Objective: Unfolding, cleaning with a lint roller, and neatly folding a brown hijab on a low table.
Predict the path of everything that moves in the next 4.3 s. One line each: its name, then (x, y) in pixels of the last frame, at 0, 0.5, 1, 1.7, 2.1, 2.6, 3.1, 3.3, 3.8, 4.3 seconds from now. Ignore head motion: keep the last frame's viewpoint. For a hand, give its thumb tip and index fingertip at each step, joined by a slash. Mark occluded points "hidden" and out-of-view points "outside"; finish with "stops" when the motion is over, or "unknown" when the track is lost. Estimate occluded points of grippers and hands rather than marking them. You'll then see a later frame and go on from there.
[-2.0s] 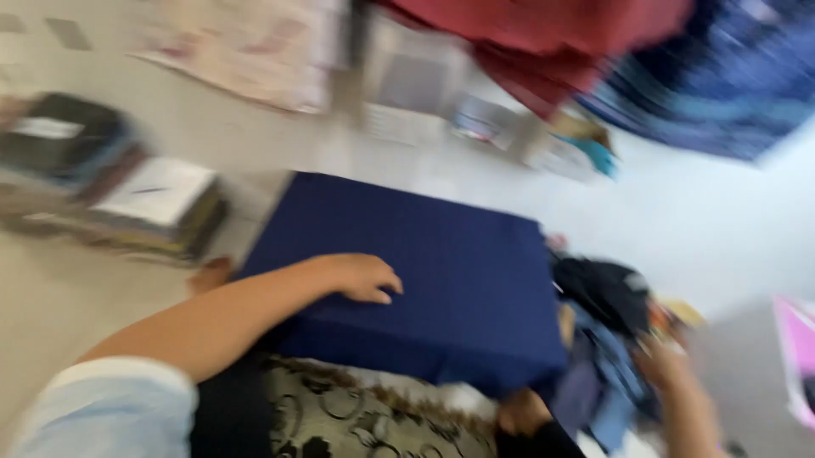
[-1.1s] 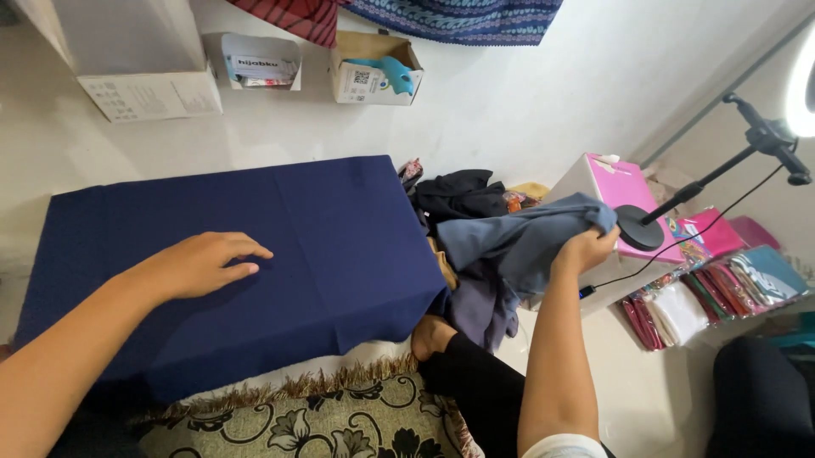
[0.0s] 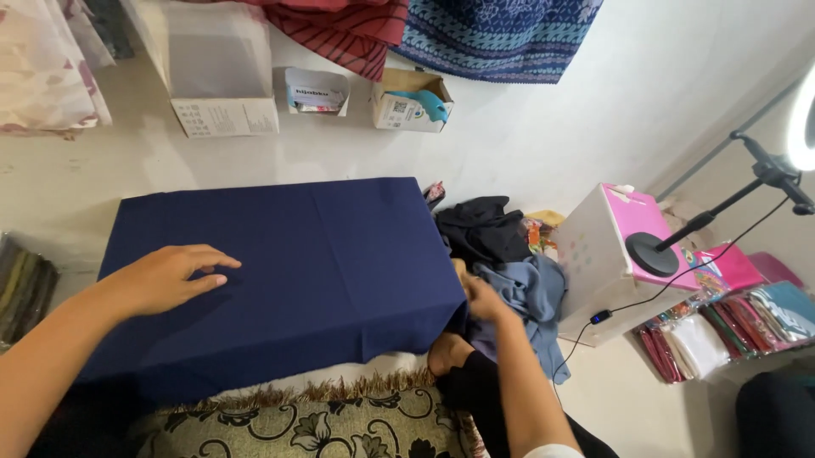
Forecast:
brown hijab: (461, 276) (533, 245) (343, 255) (300, 272) (314, 309) (333, 314) (328, 330) (325, 334) (271, 389) (263, 340)
left hand: (217, 281)/(231, 267) (207, 287)/(222, 275) (200, 303)/(214, 291) (209, 313)/(223, 300) (234, 317)/(250, 282) (256, 282)/(256, 249) (265, 272)/(267, 280) (270, 278)/(265, 281) (268, 281)/(274, 258) (157, 305)/(138, 292)
right hand: (471, 296)/(464, 270) (578, 221)/(577, 210) (384, 270)/(379, 258) (398, 248)/(398, 239) (367, 331)/(355, 314) (406, 285)/(418, 275) (417, 256)/(412, 247) (385, 281)/(384, 245) (338, 307)/(299, 251) (425, 203)/(411, 197)

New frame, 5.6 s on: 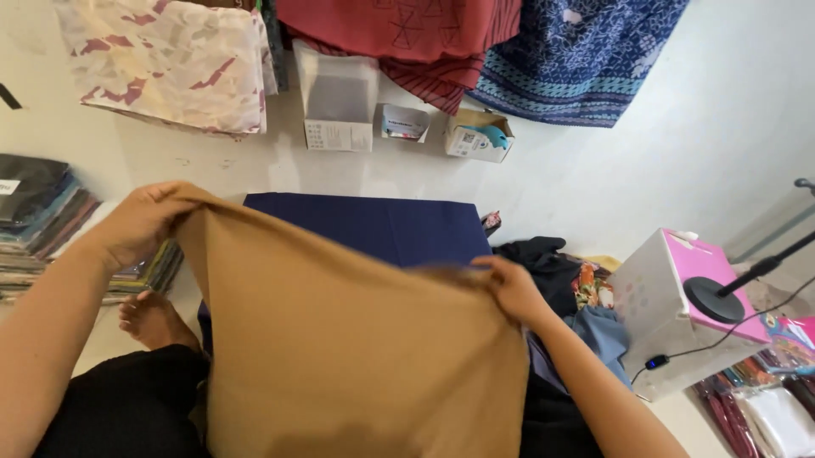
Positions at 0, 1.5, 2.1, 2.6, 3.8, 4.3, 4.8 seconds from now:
brown hijab: (363, 350) (371, 199) (370, 259) (366, 289) (350, 292) (358, 319) (366, 307)
left hand: (189, 207)/(202, 200) (49, 51)/(28, 48) (242, 175)/(236, 181) (272, 209)/(261, 216) (290, 213)/(277, 198) (239, 275)/(242, 256) (242, 311)/(236, 320)

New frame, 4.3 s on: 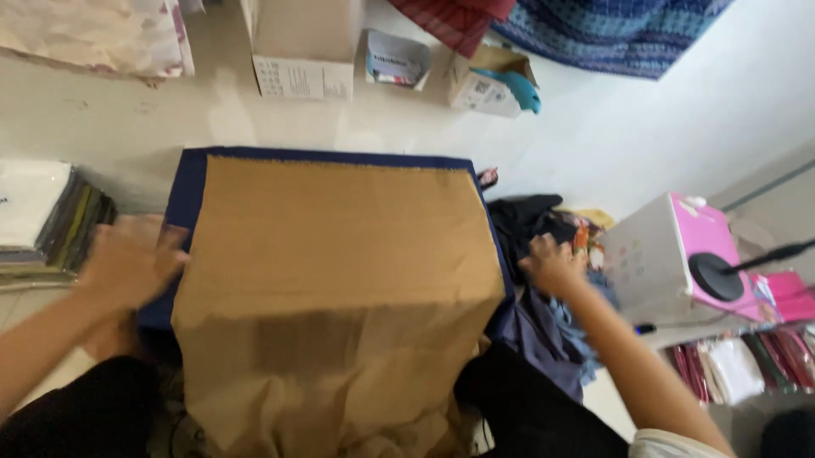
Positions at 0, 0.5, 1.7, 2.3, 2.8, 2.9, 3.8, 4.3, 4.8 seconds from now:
brown hijab: (337, 299) (347, 286) (342, 316) (340, 302) (340, 291) (340, 290) (338, 266) (336, 272) (346, 269)
left hand: (182, 260)/(182, 233) (192, 312)/(187, 316) (184, 337)/(180, 335) (183, 311)/(160, 305) (217, 298)/(195, 255) (210, 284)/(172, 253) (292, 241)/(298, 215) (291, 225)/(295, 204) (120, 173)/(92, 153)
right hand: (523, 264)/(525, 250) (502, 294)/(495, 287) (493, 299)/(494, 297) (488, 274)/(488, 271) (472, 271)/(484, 233) (484, 259)/(505, 232) (372, 257)/(354, 227) (346, 244)/(328, 216) (514, 142)/(513, 146)

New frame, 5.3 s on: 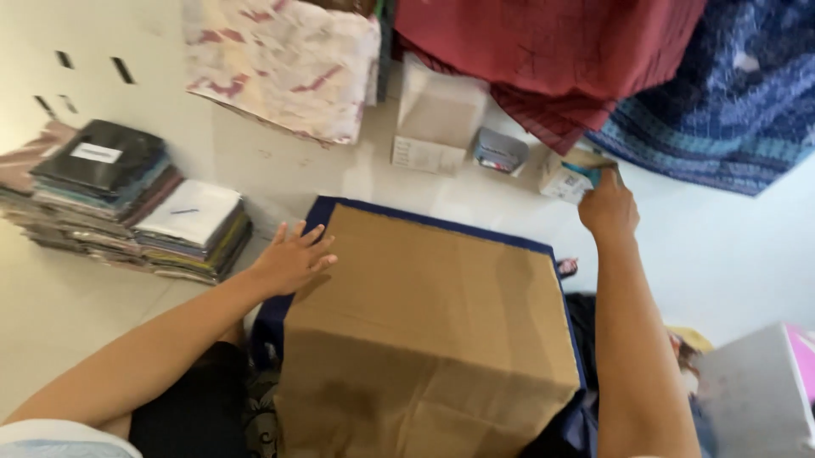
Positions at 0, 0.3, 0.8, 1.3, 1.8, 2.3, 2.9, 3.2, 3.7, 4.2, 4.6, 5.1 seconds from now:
blue-handled lint roller: (588, 174) (634, 152) (427, 305) (379, 294) (344, 287) (592, 188) (606, 209) stops
navy table cloth: (315, 223) (315, 223) (315, 223) (315, 223) (315, 223) (315, 223) (315, 223) (315, 223) (312, 234) (313, 239) (317, 244) (310, 238)
left hand: (324, 264)/(329, 245) (310, 280)/(311, 259) (301, 292)/(295, 275) (292, 300)/(291, 282) (287, 295)/(287, 284) (288, 284)/(288, 276) (296, 284)/(295, 272) (303, 239)/(291, 237) (311, 207)/(303, 211) (314, 203)/(304, 202) (317, 204)/(310, 209) (310, 198)/(311, 211)
right hand: (592, 195)/(605, 174) (635, 192)/(657, 165) (463, 325)/(471, 314) (404, 304)/(409, 291) (370, 296)/(367, 278) (592, 227)/(600, 224) (681, 209)/(651, 211) (577, 285)/(578, 292) (559, 295)/(559, 299) (558, 284)/(561, 292) (547, 268)/(548, 282) (546, 264)/(550, 264)

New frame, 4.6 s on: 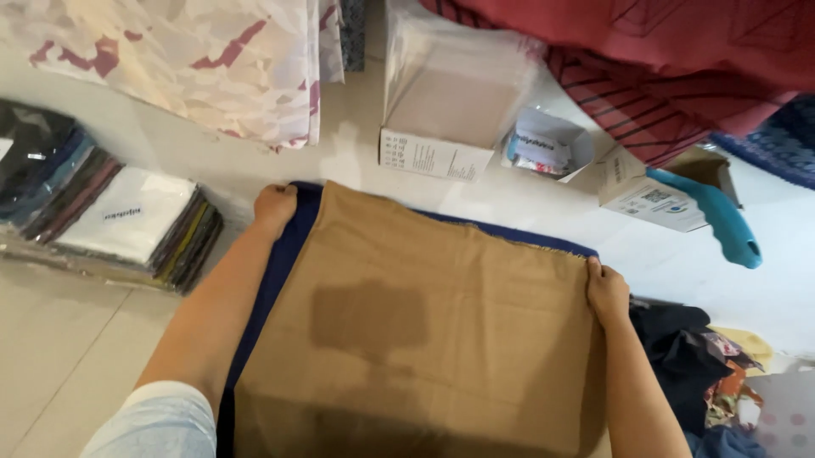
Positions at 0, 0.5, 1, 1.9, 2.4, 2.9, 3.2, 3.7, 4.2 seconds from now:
brown hijab: (427, 341) (427, 341) (427, 341) (427, 341) (427, 341) (427, 341) (427, 341) (428, 384) (431, 389)
navy table cloth: (283, 261) (272, 253) (275, 256) (271, 263) (277, 256) (267, 284) stops
left hand: (290, 186)/(283, 189) (280, 177)/(285, 192) (275, 186)/(266, 191) (282, 198)/(282, 218) (290, 192)/(269, 204) (277, 225)/(264, 220) (251, 352)/(237, 360) (237, 437)/(235, 400) (249, 413)/(245, 413)
right hand: (593, 258)/(592, 270) (596, 261)/(598, 256) (595, 261)/(598, 259) (600, 282)/(590, 283) (598, 270)/(591, 287) (627, 312)/(626, 302) (666, 427)/(653, 444) outside outside

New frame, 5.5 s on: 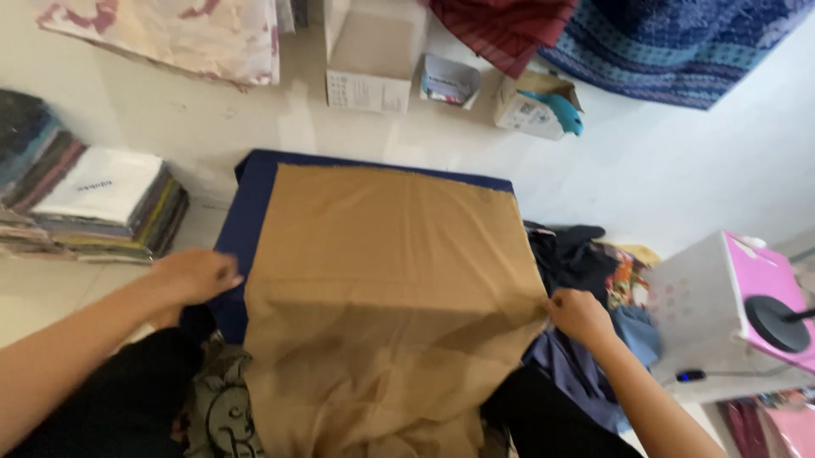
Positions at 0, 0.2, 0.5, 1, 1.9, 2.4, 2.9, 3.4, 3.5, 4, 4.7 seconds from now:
brown hijab: (392, 309) (394, 295) (387, 288) (387, 288) (380, 281) stops
blue-handled lint roller: (559, 109) (559, 109) (559, 109) (559, 109) (529, 79) (517, 122) (325, 264) (373, 261) (426, 264) (576, 297) (477, 191)
left hand: (242, 288)/(225, 286) (315, 275)/(322, 253) (313, 226)/(318, 211) (351, 218)/(354, 203) (276, 247)/(276, 209) (258, 265)/(258, 239) (255, 274)/(260, 253) (248, 279)/(250, 256) (253, 274)/(249, 256) (282, 262)/(277, 239) (310, 274)/(310, 240)
right hand: (541, 305)/(549, 308) (443, 282)/(444, 260) (431, 252)/(421, 230) (418, 234)/(414, 211) (533, 86)/(551, 80) (556, 178)/(551, 146) (362, 262)/(346, 250) (406, 255)/(389, 244) (462, 257)/(445, 248) (599, 288)/(594, 280) (492, 208)/(491, 196)

